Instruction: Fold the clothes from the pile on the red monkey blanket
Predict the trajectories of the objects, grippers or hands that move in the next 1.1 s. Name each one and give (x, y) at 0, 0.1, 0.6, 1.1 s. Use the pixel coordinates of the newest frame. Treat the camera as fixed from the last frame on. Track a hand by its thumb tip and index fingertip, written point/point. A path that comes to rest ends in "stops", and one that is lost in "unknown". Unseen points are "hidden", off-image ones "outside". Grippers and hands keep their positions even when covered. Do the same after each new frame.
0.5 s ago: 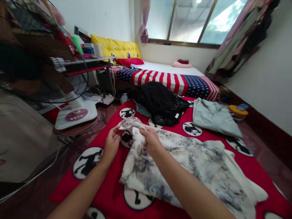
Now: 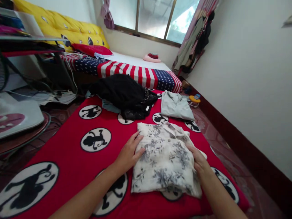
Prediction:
left hand: (142, 147)/(143, 136) (145, 148)/(146, 137) (144, 146)/(145, 137) (152, 151)/(162, 140)

